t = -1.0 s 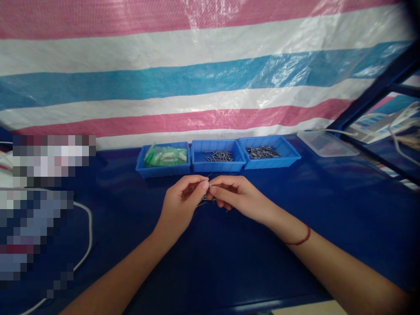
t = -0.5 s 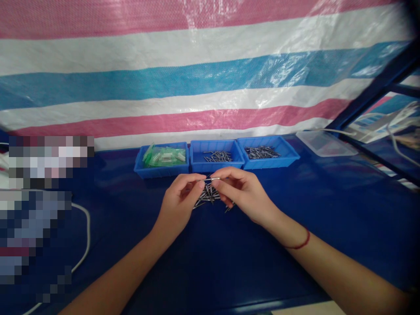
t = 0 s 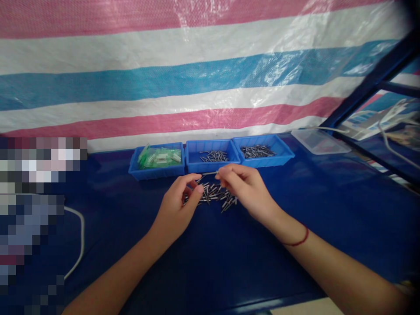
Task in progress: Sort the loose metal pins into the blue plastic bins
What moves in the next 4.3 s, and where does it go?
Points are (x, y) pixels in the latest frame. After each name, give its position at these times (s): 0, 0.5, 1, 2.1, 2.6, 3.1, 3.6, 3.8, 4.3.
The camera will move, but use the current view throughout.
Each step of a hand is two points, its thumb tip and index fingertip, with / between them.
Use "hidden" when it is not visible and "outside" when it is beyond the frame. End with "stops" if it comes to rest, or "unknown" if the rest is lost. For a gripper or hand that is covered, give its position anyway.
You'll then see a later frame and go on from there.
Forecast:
left hand: (200, 188)/(201, 180) (197, 201)/(199, 193) (199, 195)/(198, 196) (200, 189)/(202, 188) (200, 191)/(202, 191) (203, 211)/(197, 209) (199, 195)/(197, 199) (201, 191)/(200, 187) (200, 186)/(200, 185)
right hand: (223, 169)/(220, 180) (252, 144)/(244, 145) (210, 190)/(207, 193) (207, 194)/(204, 195) (209, 189)/(210, 194) (264, 138)/(265, 142) (206, 197)/(209, 203) (208, 192)/(205, 197) (206, 191)/(205, 199)

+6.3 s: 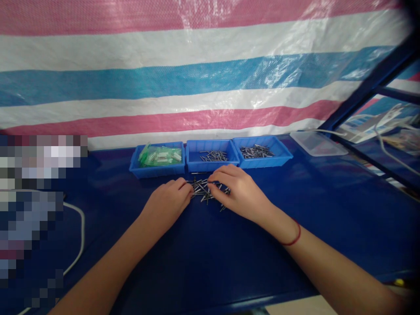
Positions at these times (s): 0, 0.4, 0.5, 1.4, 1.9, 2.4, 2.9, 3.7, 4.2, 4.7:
metal pin: hidden (201, 185) (201, 185) (200, 184) (240, 143) hidden hidden hidden hidden hidden
metal pin: hidden hidden hidden hidden hidden hidden hidden (203, 187) (198, 184) (219, 155)
left hand: (190, 194)/(189, 195) (197, 188)/(200, 192) (198, 189)/(202, 193) (201, 189)/(201, 188) (202, 192)/(200, 175) (196, 196)/(197, 193) (195, 196)/(193, 196) (202, 192)/(205, 193) (199, 188)/(199, 187) (204, 194)/(202, 182)
right hand: (211, 185)/(209, 186) (205, 190)/(203, 187) (206, 188)/(203, 187) (209, 186)/(204, 185) (238, 152)/(231, 157) (243, 150)/(236, 158) (217, 172)/(214, 183) (207, 188)/(204, 188) (209, 185)/(204, 186) (221, 165)/(217, 166)

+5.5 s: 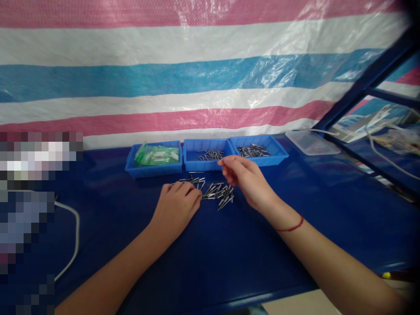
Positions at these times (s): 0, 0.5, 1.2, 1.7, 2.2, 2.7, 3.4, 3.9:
pile of loose metal pins: (214, 192) (214, 192) (214, 192) (214, 192) (214, 192) (201, 189) (199, 188) (201, 197)
left hand: (200, 197)/(199, 198) (198, 189)/(199, 189) (198, 187)/(199, 186) (193, 183)/(194, 183) (199, 194)/(195, 180) (197, 205)/(188, 180) (193, 193)/(199, 182) (198, 189)/(199, 187)
right hand: (224, 160)/(219, 166) (205, 193)/(198, 191) (202, 196)/(199, 201) (206, 184)/(203, 183) (247, 145)/(246, 143) (210, 214)/(208, 182) (200, 192)/(196, 183) (205, 187)/(202, 189)

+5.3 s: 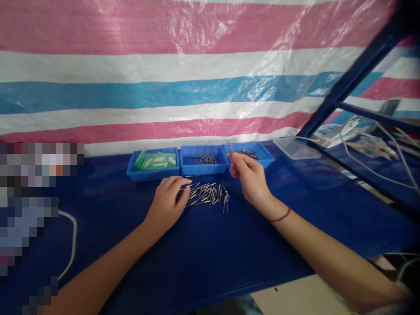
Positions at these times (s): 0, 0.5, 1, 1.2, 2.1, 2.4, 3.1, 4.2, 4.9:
left hand: (187, 189)/(191, 183) (193, 191)/(194, 179) (191, 188)/(196, 185) (191, 189)/(194, 188) (189, 193)/(190, 195) (191, 189)/(195, 189) (197, 197)/(199, 195) (185, 193)/(186, 195) (195, 194)/(197, 196)
right hand: (233, 156)/(226, 162) (216, 171)/(211, 182) (210, 179)/(207, 190) (208, 181)/(206, 192) (206, 186)/(206, 198) (204, 190)/(201, 188) (205, 193)/(202, 192) (220, 167)/(214, 181) (204, 192)/(202, 193)

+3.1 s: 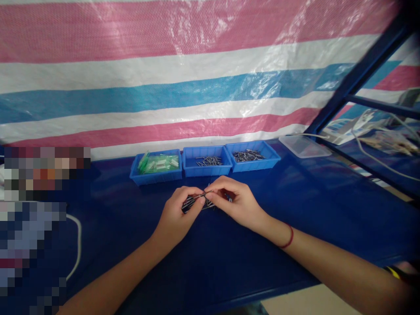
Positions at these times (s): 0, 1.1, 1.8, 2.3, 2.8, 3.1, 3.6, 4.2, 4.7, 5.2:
metal pin: hidden hidden (203, 193) (203, 195) (212, 171) hidden hidden hidden hidden hidden
metal pin: hidden hidden hidden hidden hidden hidden hidden (193, 192) (202, 196) (197, 197)
left hand: (201, 200)/(203, 197) (190, 195)/(190, 198) (199, 197)/(201, 198) (203, 200)/(203, 200) (197, 197)/(196, 188) (182, 193)/(186, 190) (185, 198)/(185, 198) (189, 195)/(192, 195) (202, 201)/(206, 202) (201, 200)/(198, 201)
right hand: (209, 196)/(206, 194) (224, 168)/(218, 182) (208, 195)/(206, 196) (209, 196)/(206, 196) (219, 179)/(215, 182) (250, 150)/(244, 160) (220, 177)/(217, 188) (209, 194)/(208, 199) (208, 199)/(205, 199) (209, 199)/(206, 200)

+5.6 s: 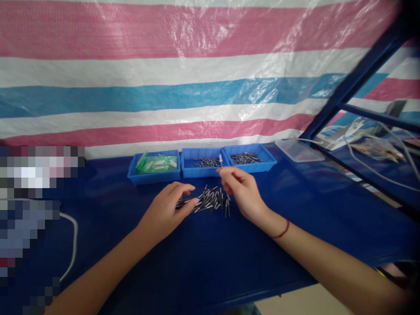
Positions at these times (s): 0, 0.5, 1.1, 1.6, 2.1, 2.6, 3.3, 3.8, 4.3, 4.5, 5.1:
metal pin: hidden hidden (188, 202) (199, 198) (200, 199) (198, 199) hidden hidden hidden hidden hidden
metal pin: hidden hidden hidden hidden hidden hidden hidden (190, 196) (199, 198) (199, 200) (196, 198)
left hand: (195, 200)/(194, 193) (184, 215)/(183, 201) (187, 204)/(186, 204) (199, 202)/(197, 202) (199, 203)/(199, 201) (199, 204)/(197, 201) (185, 208)/(187, 205) (186, 199)/(189, 201) (197, 204)/(198, 204) (200, 207)/(201, 204) (197, 203)/(196, 201)
right hand: (223, 172)/(220, 175) (234, 162)/(229, 172) (207, 195)/(212, 207) (204, 201)/(200, 200) (206, 201)/(201, 200) (204, 200)/(199, 202) (231, 164)/(225, 177) (207, 193)/(208, 200) (204, 200)/(204, 201) stops

